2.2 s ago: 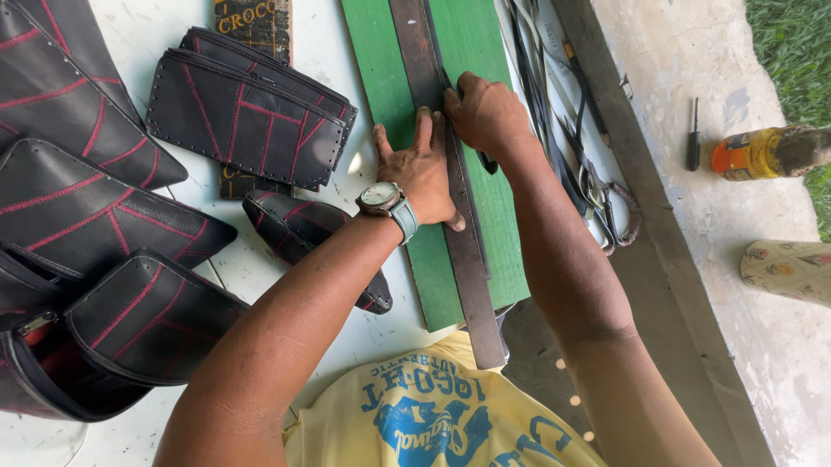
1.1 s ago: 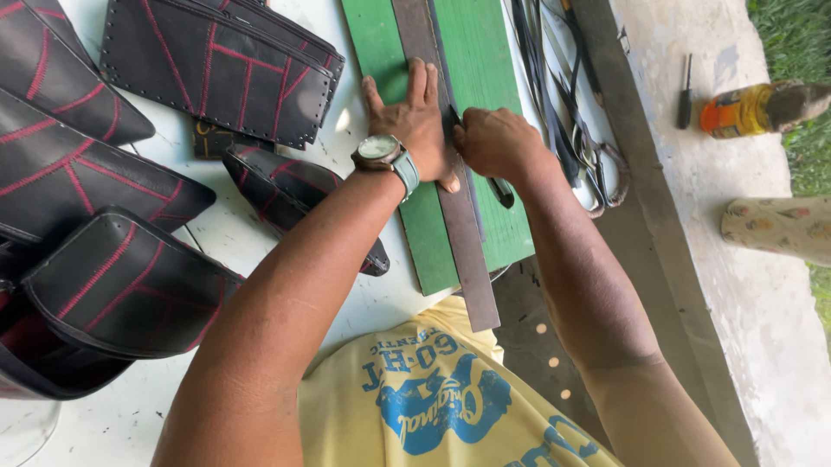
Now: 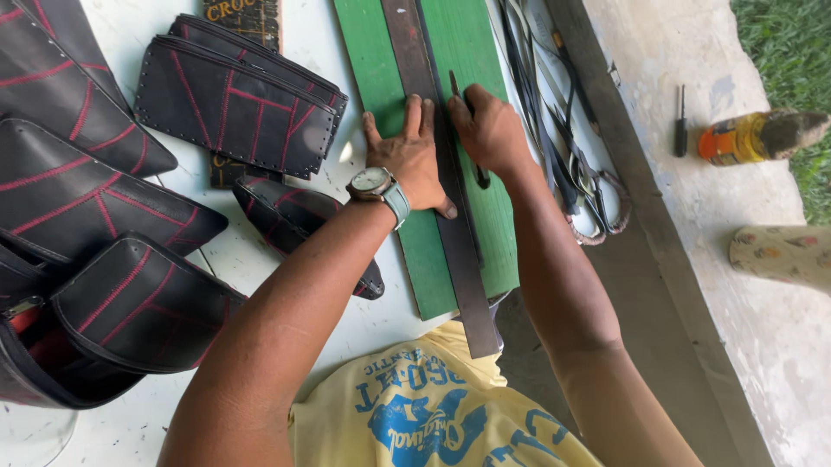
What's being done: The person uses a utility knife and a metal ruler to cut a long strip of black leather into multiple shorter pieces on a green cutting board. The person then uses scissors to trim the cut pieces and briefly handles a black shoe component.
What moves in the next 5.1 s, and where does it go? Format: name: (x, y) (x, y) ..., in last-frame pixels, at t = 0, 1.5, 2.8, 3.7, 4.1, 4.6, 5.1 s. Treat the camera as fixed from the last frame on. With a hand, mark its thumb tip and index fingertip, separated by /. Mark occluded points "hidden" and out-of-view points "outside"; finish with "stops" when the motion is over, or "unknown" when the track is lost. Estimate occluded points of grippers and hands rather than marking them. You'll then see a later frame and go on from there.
blue utility knife: (469, 132) (479, 184) (481, 99) (454, 46) (470, 123) (480, 178) (521, 210)
long dark metal ruler: (435, 136) (432, 148) (430, 115) (431, 104) (432, 115) (434, 124) (433, 125)
left hand: (452, 219)/(422, 97) (450, 222)/(421, 99) (433, 121)/outside (437, 118)/outside (435, 120)/(410, 3) (440, 123)/(414, 15) (428, 90)/(410, 0)
right hand: (455, 102)/(472, 113) (450, 155)/(469, 161) (466, 60)/(482, 75) (429, 8)/(448, 20) (441, 80)/(457, 90) (455, 133)/(471, 143) (509, 192)/(516, 185)

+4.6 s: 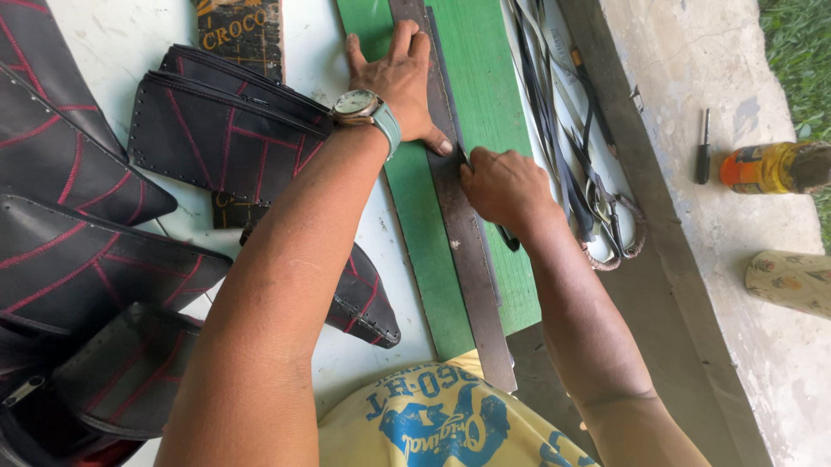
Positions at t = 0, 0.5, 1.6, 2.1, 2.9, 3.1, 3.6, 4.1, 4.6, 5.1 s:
blue utility knife: (488, 201) (534, 237) (529, 222) stops
thin black leather strip: (474, 201) (474, 201) (474, 176) (464, 171) (572, 247) (639, 316) (635, 142) (594, 90) (584, 101) hidden
left hand: (448, 156)/(419, 43) (435, 119)/(414, 26) outside (417, 4)/outside (600, 222)/(631, 193) (664, 285)/(696, 245) outside outside outside (566, 109)/(587, 96)
right hand: (463, 167)/(480, 174) (520, 230)/(527, 220) (547, 246)/(560, 220) (533, 256)/(542, 233) (508, 262)/(534, 202) (535, 287)/(512, 264) (576, 285)/(548, 267) (630, 204)/(628, 197) (610, 248)/(632, 229) (585, 261)/(616, 234)

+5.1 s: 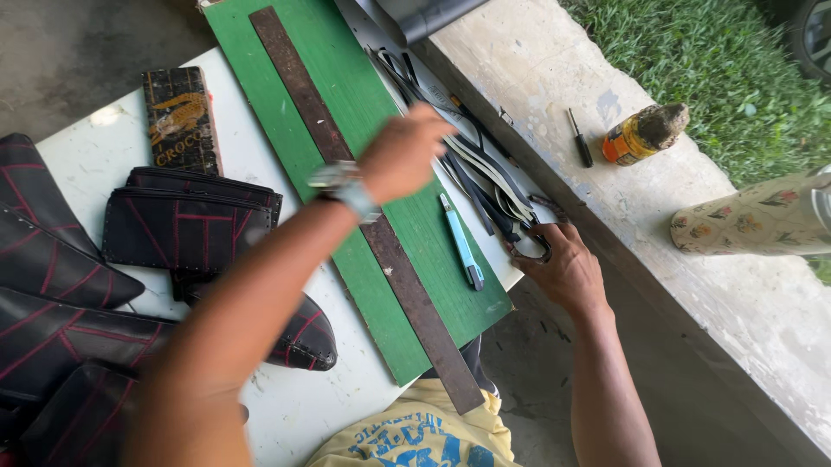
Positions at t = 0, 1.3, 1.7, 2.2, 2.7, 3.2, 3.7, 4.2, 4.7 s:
long dark metal ruler: (357, 201) (357, 201) (357, 201) (357, 201) (357, 201) (347, 198) (400, 194) (360, 192) (336, 189)
scissors with wrapped handles: (519, 205) (523, 203) (524, 197) (524, 197) (531, 179) (520, 201) stops
left hand: (434, 146)/(446, 132) (364, 171)/(361, 140) (389, 220)/(393, 139) (399, 187)/(392, 147) (430, 121)/(437, 115) (348, 244)/(330, 215) (312, 358)/(277, 340) (314, 127)/(294, 106) (307, 138)/(281, 110)
right hand: (513, 260)/(534, 230) (517, 270)/(544, 232) (503, 323)/(525, 309) (518, 288)/(529, 278) (508, 203)/(503, 184) (423, 413)/(438, 318) (514, 353)/(482, 308) (460, 391)/(449, 327) (406, 406)/(410, 341)

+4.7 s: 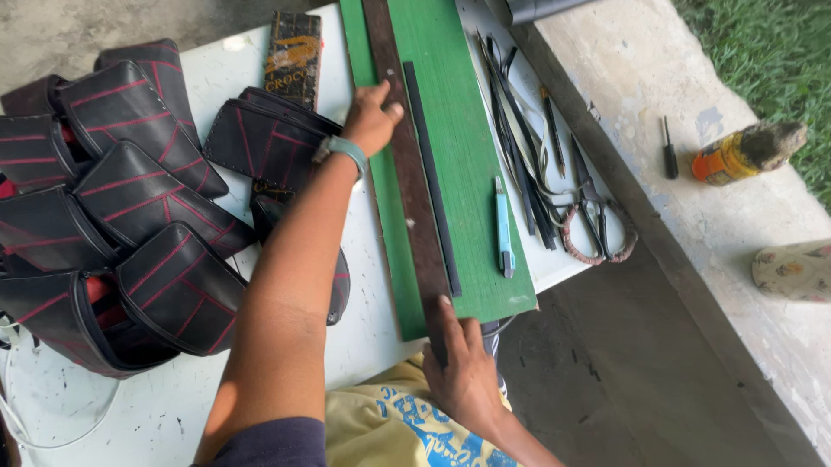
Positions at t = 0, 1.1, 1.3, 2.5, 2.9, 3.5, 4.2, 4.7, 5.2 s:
blue utility knife: (503, 227) (503, 227) (503, 227) (503, 227) (503, 227) (503, 227) (497, 207) (493, 174) (442, 155)
long dark metal ruler: (409, 161) (416, 159) (418, 162) (421, 166) (421, 166) (423, 166) (423, 175) stops
left hand: (398, 107)/(383, 80) (410, 133)/(398, 91) (411, 136)/(401, 94) (417, 168)/(402, 92) (417, 168)/(403, 92) (418, 168)/(404, 95) (421, 221)/(410, 127) stops
right hand: (426, 353)/(446, 293) (435, 359)/(453, 291) (434, 358)/(454, 294) (456, 344)/(480, 301) (456, 344)/(479, 301) (457, 343)/(480, 302) (481, 218)/(514, 192) (479, 168)/(491, 176) (423, 133)/(440, 141)

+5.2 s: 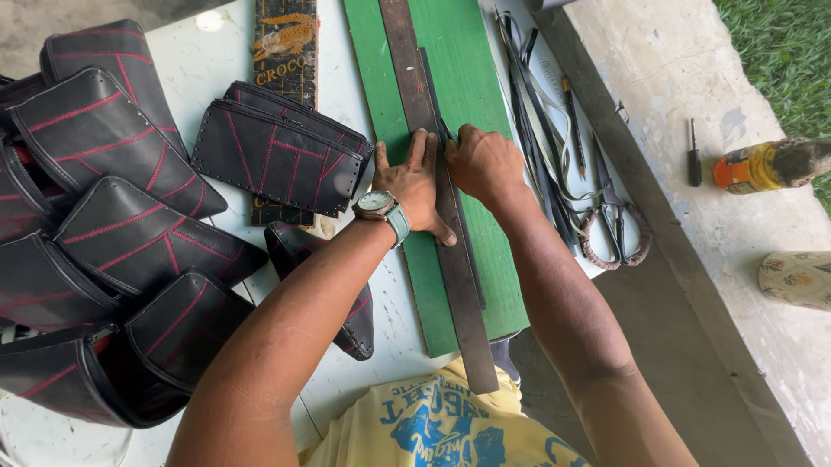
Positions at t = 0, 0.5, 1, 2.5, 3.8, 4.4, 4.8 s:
blue utility knife: (467, 165) (467, 169) (475, 204) (489, 271) (485, 199) (483, 205) (484, 221)
long dark metal ruler: (435, 175) (435, 174) (438, 182) (438, 195) stops
left hand: (452, 249)/(430, 134) (454, 248)/(431, 134) (452, 254)/(429, 138) (455, 268)/(430, 158) stops
right hand: (450, 142)/(467, 150) (449, 149)/(465, 155) (455, 183)/(470, 187) (468, 249)/(486, 255) (465, 171)/(481, 180) (458, 179)/(475, 183) (460, 196)/(478, 201)

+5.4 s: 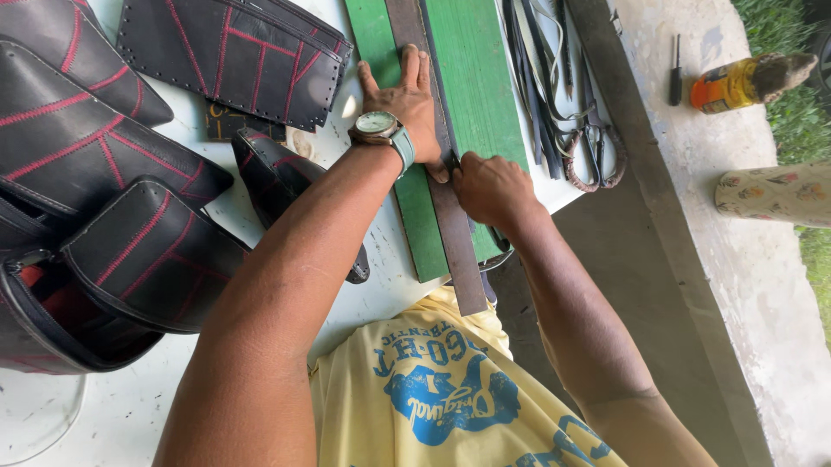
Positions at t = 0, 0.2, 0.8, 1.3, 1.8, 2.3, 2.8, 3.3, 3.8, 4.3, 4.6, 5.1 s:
blue utility knife: (480, 201) (491, 249) (489, 249) (517, 206) (487, 43) outside outside (460, 32) (477, 121) outside outside outside
long dark metal ruler: (427, 104) (428, 99) (437, 76) (432, 80) (426, 68) (432, 54) (430, 58) (432, 72) stops
left hand: (441, 187)/(419, 54) (442, 185)/(417, 53) (451, 182)/(435, 39) (447, 172)/(431, 41) (425, 51)/outside (430, 63)/outside (430, 66)/outside (431, 73)/outside (433, 70)/outside (436, 66)/outside (432, 69)/outside (428, 70)/outside
right hand: (456, 171)/(472, 177) (467, 213)/(482, 220) (472, 238)/(490, 235) (498, 186)/(512, 192) outside/(486, 21) outside outside outside/(452, 6) (452, 83)/(472, 95) outside outside outside

